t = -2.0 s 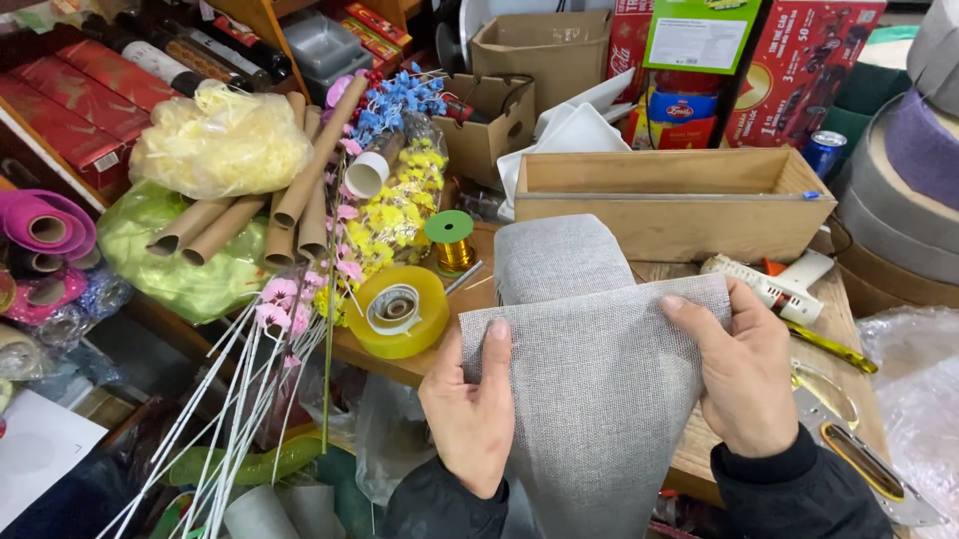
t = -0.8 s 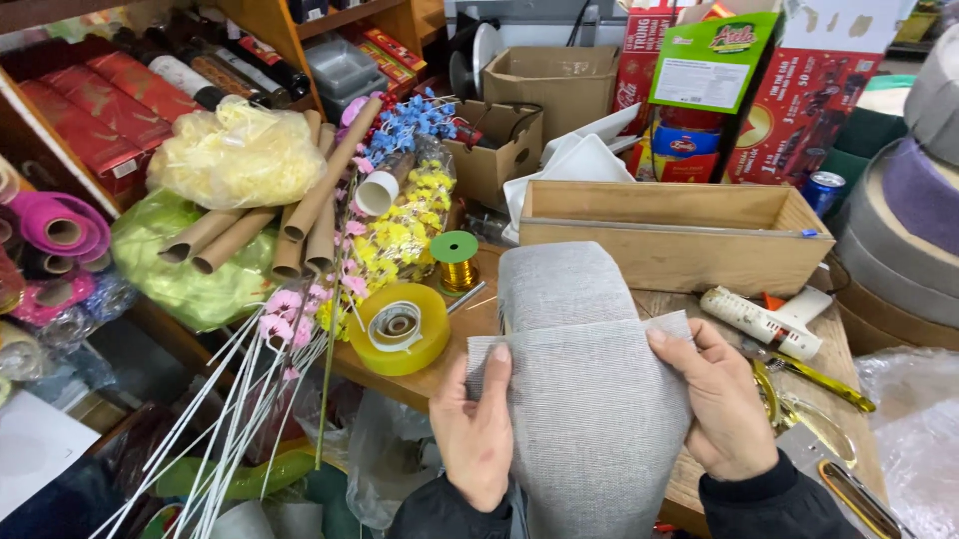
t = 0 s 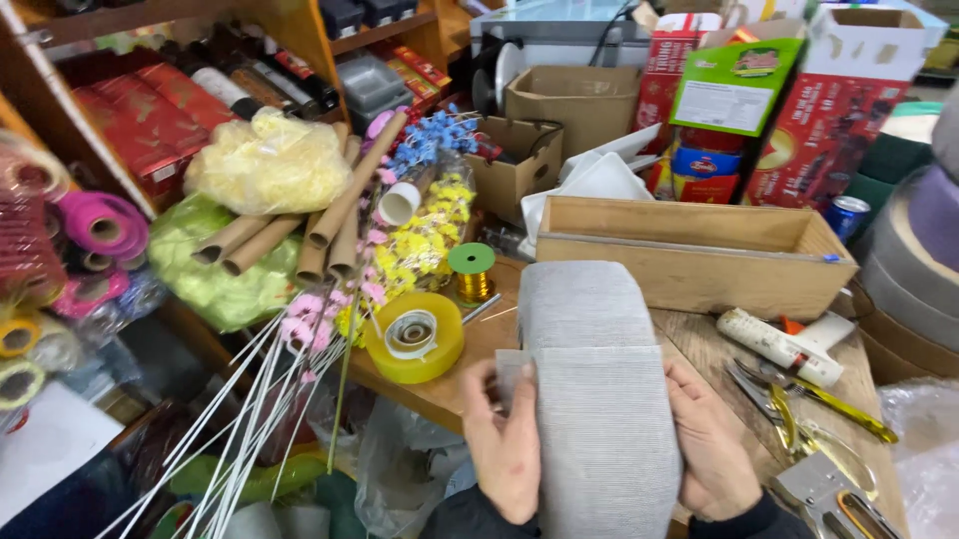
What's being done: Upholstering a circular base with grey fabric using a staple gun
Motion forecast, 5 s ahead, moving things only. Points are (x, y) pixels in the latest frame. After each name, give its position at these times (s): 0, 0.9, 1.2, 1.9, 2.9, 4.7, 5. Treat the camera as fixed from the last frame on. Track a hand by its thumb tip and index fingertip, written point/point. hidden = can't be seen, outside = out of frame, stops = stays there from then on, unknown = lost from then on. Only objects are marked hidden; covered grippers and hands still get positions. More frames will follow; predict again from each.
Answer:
round wooden base with grey fabric rim: (592, 344) (664, 353) (666, 360) (636, 365) (630, 348) (690, 382) (680, 376)
grey fabric strip: (602, 442) (587, 394) (586, 372) (550, 373) (532, 363) (772, 308) (719, 288)
metal staple gun: (832, 502) (832, 502) (832, 502) (836, 515) (624, 376) hidden (946, 504)
left hand: (524, 368)/(508, 364) (675, 329)/(575, 268) (665, 304)/(580, 256) (606, 330)/(559, 253) (587, 344)/(539, 259) (651, 300)/(632, 296) (651, 317)/(634, 304)
right hand: (650, 373)/(641, 376) (637, 309)/(639, 322) (734, 402)/(732, 396) outside/(853, 530) (604, 413)/(609, 387) unknown

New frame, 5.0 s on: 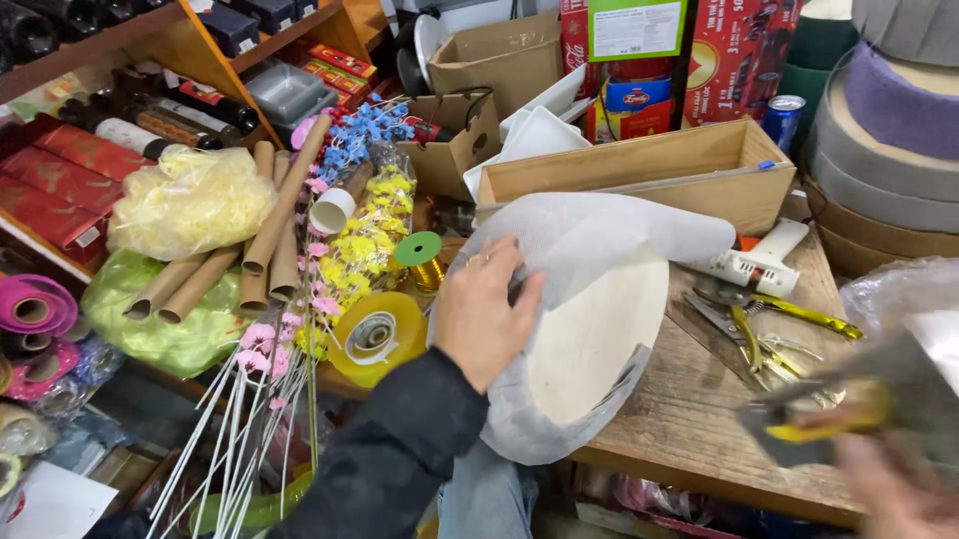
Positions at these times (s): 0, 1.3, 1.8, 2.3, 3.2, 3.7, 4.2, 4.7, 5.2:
round wooden base with grey fabric rim: (569, 337) (555, 336) (550, 331) (504, 310) (490, 308) (483, 314) (488, 317) (487, 312) (479, 325)
grey fabric strip: (599, 237) (615, 268) (627, 256) (527, 344) (487, 346) (493, 350) (493, 331) (493, 327) (479, 325)
metal staple gun: (839, 407) (602, 383) hidden hidden (802, 436) stops
left hand: (539, 282)/(523, 272) (540, 379)/(567, 303) (475, 313)/(502, 248) (434, 287)/(431, 238) (398, 257)/(408, 269) (459, 362)/(421, 323) (466, 360)/(405, 298) (488, 369)/(396, 285) (494, 373)/(448, 328)
right hand: (841, 452)/(845, 414) (611, 412)/(617, 384) unknown

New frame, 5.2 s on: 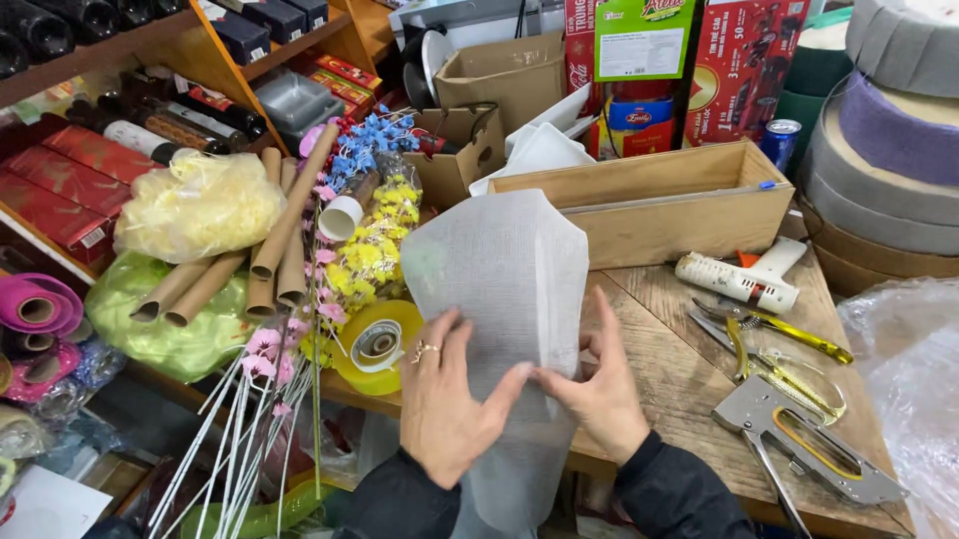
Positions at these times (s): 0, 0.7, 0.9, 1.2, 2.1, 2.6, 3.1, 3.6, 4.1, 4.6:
round wooden base with grey fabric rim: (502, 322) (528, 302) (524, 316) (525, 322) (518, 317) (513, 317) (512, 314) (511, 310) stops
grey fabric strip: (502, 322) (483, 311) (471, 317) (465, 317) (462, 308) stops
metal staple gun: (802, 439) (802, 439) (802, 439) (804, 430) (672, 389) (569, 313) (559, 301) (572, 318) (544, 308) (552, 312)
left hand: (519, 367)/(472, 324) (504, 352)/(407, 294) (493, 368)/(406, 311) (476, 384)/(401, 317) (458, 393)/(388, 320) (451, 399)/(386, 325) (449, 398)/(388, 319) (455, 391)/(392, 316) stops
right hand: (533, 374)/(597, 290) (498, 422)/(553, 344) (593, 435)/(618, 386) (737, 457)/(792, 417) (679, 407)/(684, 387) (570, 333)/(570, 311) (543, 320)/(554, 316) (571, 332)/(561, 316) (542, 323)/(562, 332) (548, 340)/(568, 354)

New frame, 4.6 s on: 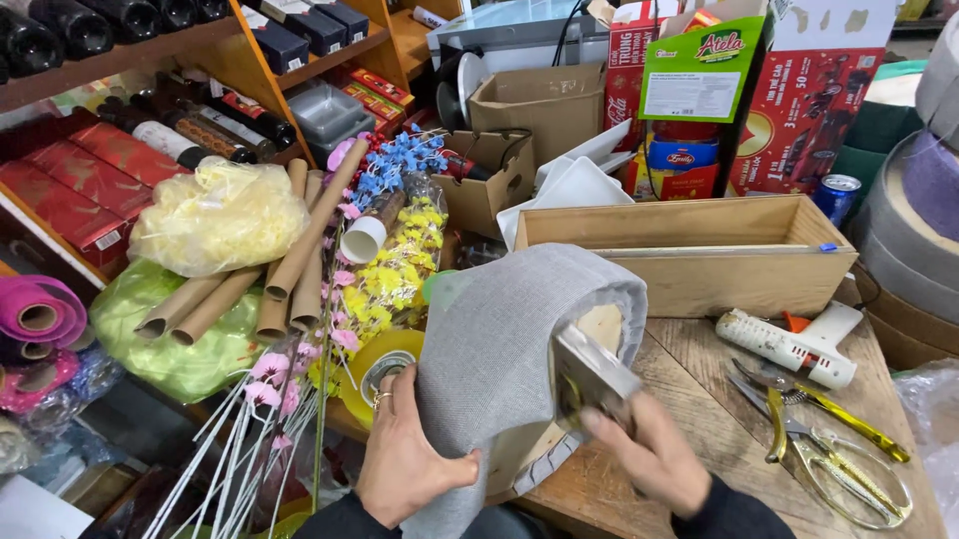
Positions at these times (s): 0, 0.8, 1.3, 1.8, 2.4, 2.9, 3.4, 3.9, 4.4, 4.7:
round wooden base with grey fabric rim: (542, 367) (553, 366) (560, 363) (564, 366) (559, 365) (549, 358) (530, 351) (543, 356) (567, 355) (576, 353)
grey fabric strip: (487, 359) (478, 366) (487, 367) (484, 368) (476, 370) (461, 363) (436, 375) (447, 366) (478, 356) (492, 359)
metal staple gun: (592, 382) (567, 393) (598, 434) (580, 441) (554, 422) (543, 401) (543, 427) (533, 387) (563, 386) (587, 419)
left hand: (479, 455)/(415, 367) (481, 462)/(419, 369) (492, 452)/(428, 370) (493, 458)/(430, 373) (493, 464)/(426, 371) (486, 453)/(421, 369) (458, 428)/(403, 364) (473, 440)/(411, 366) (499, 444)/(439, 355) (504, 432)/(451, 349)
right hand: (587, 418)/(608, 434) (550, 415)/(559, 396) (605, 467)/(595, 425) (590, 475)/(587, 426) (559, 441)/(557, 396) (543, 416)/(569, 412) (550, 450)/(554, 412) (539, 410)/(544, 376) (552, 398)/(578, 399) (599, 442)/(600, 414)

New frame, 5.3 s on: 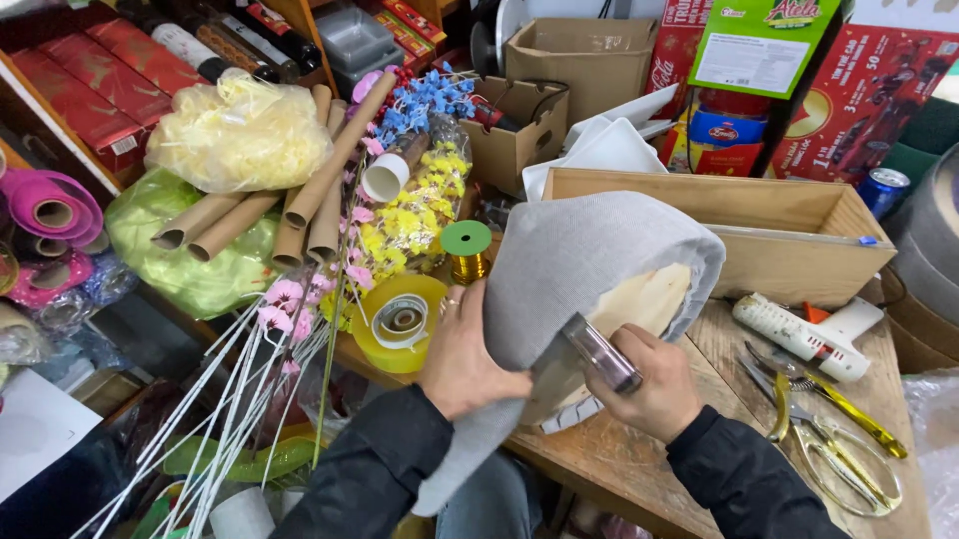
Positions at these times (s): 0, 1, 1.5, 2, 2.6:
round wooden base with grey fabric rim: (607, 307) (626, 309) (626, 334) stops
grey fabric strip: (539, 292) (648, 313) (636, 340) stops
metal staple gun: (596, 356) (760, 510) outside outside outside
left hand: (532, 379)/(485, 283) (675, 370)/(557, 303) (560, 462)/(548, 458) outside outside
right hand: (585, 368)/(618, 369) (807, 491)/(804, 531) unknown

